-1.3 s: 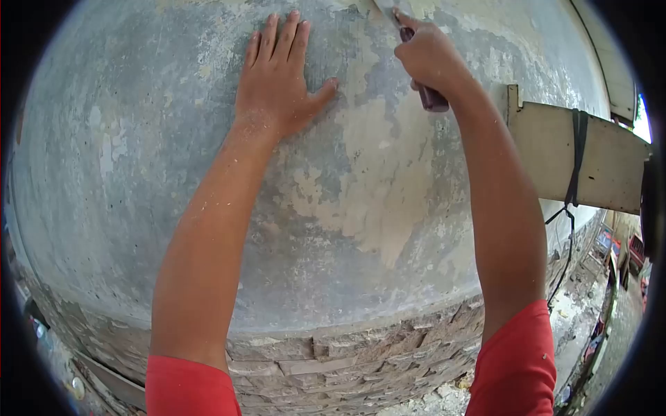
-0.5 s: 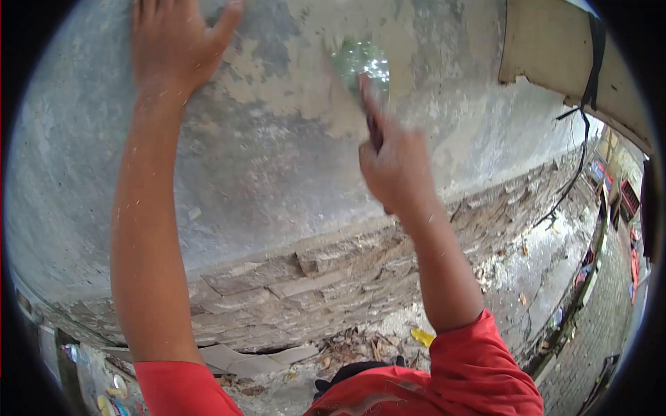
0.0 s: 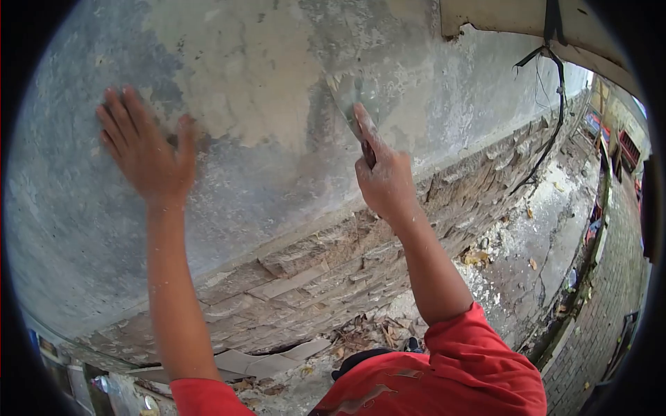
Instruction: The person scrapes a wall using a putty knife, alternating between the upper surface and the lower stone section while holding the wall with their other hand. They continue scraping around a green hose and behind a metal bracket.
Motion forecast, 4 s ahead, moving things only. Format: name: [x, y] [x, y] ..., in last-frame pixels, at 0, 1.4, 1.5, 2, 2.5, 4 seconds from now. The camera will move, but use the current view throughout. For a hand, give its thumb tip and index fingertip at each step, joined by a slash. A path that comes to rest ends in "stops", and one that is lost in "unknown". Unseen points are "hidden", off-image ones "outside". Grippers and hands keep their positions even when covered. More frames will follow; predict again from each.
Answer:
putty knife with dark red handle: [361, 127] [464, 108] [473, 77] [479, 98] [450, 99] [175, 240]
left hand: [185, 110]/[127, 83] [308, 106]/[270, 56] [351, 98]/[326, 44] [361, 87]/[337, 34] [360, 94]/[332, 37] [106, 234]/[67, 221]
right hand: [369, 161]/[359, 107] [458, 117]/[462, 94] [470, 89]/[469, 68] [478, 101]/[477, 84] [448, 117]/[447, 89] [182, 258]/[168, 228]

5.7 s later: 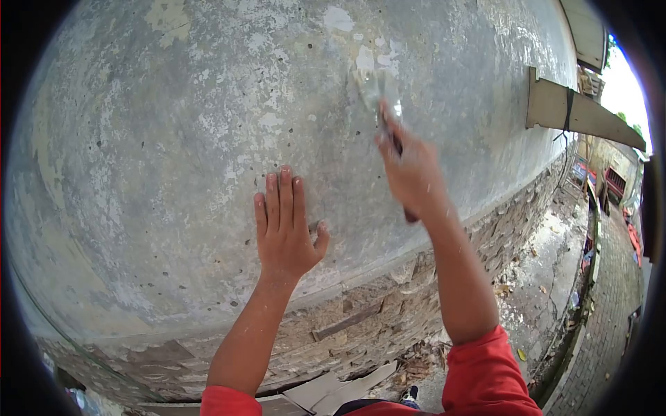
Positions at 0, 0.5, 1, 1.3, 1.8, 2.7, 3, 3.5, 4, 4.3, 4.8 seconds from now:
putty knife with dark red handle: [387, 123] [391, 145] [388, 147] [385, 89] [370, 67] [431, 216] [478, 116] [478, 138] [477, 158] [483, 119] [496, 101]
right hand: [381, 138]/[384, 104] [383, 166]/[388, 131] [379, 163]/[384, 129] [380, 106]/[384, 75] [364, 75]/[367, 43] [425, 227]/[428, 199] [476, 127]/[475, 105] [479, 153]/[476, 126] [475, 170]/[474, 145] [480, 125]/[481, 106] [492, 106]/[492, 91]

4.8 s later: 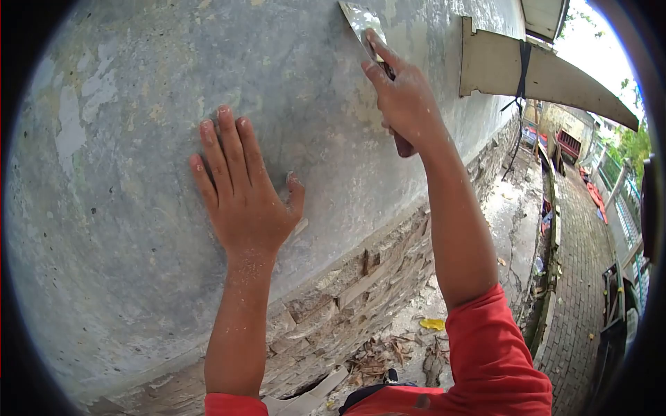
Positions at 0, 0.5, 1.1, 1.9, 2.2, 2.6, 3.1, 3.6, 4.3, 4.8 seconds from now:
putty knife with dark red handle: [379, 56] [398, 157] [446, 119] [455, 157] [461, 138] [461, 136] [451, 151] [432, 160] [322, 247] [300, 294]
left hand: [280, 175]/[239, 118] [282, 169]/[249, 109] [392, 143]/[385, 108] [419, 115]/[420, 80] [416, 116]/[420, 81] [413, 116]/[419, 82] [408, 117]/[413, 81] [353, 163]/[360, 117] [212, 235]/[192, 196] [194, 241]/[169, 200]
right hand: [366, 66]/[372, 40] [393, 167]/[393, 140] [443, 129]/[443, 109] [451, 166]/[453, 147] [459, 145]/[459, 130] [460, 144]/[459, 132] [448, 159]/[448, 139] [432, 170]/[428, 153] [317, 262]/[314, 229] [296, 306]/[286, 279]

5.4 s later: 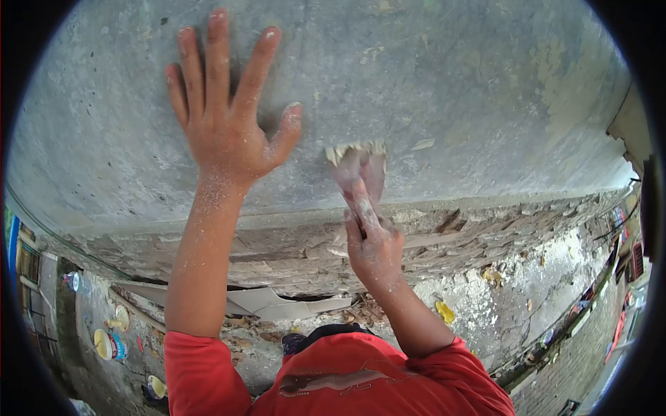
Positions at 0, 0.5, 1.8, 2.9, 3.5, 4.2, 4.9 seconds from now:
putty knife with dark red handle: [359, 202] [335, 227] [52, 162] hidden hidden hidden hidden
left hand: [294, 97]/[281, 27] [160, 127]/[127, 81] [47, 187]/[30, 176] unknown
right hand: [350, 221]/[357, 185] [324, 236]/[338, 207] [55, 175]/[50, 149] unknown

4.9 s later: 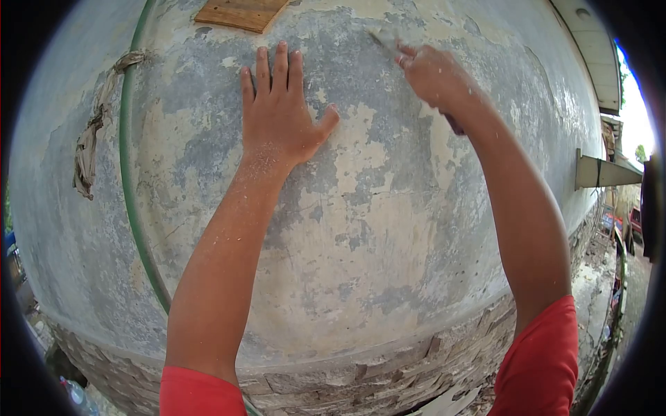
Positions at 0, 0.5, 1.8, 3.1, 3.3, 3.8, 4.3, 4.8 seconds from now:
putty knife with dark red handle: [405, 58] [390, 46] [362, 42] [336, 36] [331, 42] [324, 37] [330, 29] [356, 25]
right hand: [398, 63]/[394, 49] [385, 44]/[388, 32] [366, 55]/[368, 50] [339, 43]/[336, 44] [345, 54]/[343, 56] [333, 55]/[336, 58] [338, 40]/[337, 41] [366, 43]/[363, 44]

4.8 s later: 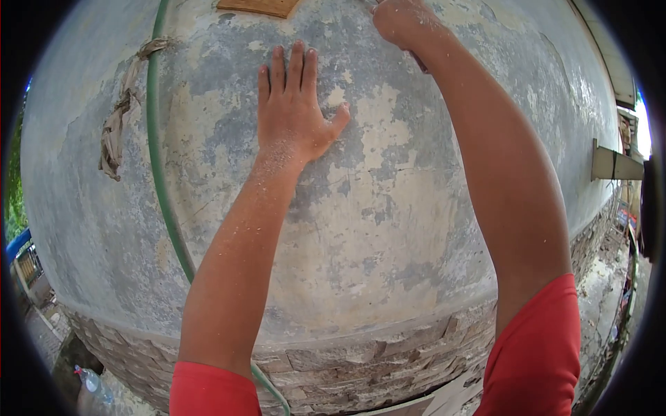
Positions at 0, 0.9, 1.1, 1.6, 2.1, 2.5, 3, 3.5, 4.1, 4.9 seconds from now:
putty knife with dark red handle: [377, 10] [455, 16] [464, 33] [470, 39] [459, 251] [420, 299] [333, 375] [299, 389] [209, 415] [155, 392]
left hand: [338, 103]/[311, 51] [393, 78]/[369, 27] [394, 79]/[371, 28] [388, 75]/[371, 27] [403, 145]/[389, 97] [363, 292]/[354, 261] [317, 394]/[319, 378] [295, 400]/[307, 393] outside [162, 397]/[165, 400]
right hand: [388, 28]/[385, 28] [455, 23]/[454, 21] [464, 31]/[463, 25] [471, 36]/[469, 21] [455, 266]/[461, 233] [413, 310]/[418, 279] [317, 381]/[332, 369] [289, 392]/[299, 372] [326, 358]/[311, 340] [273, 362]/[287, 340]

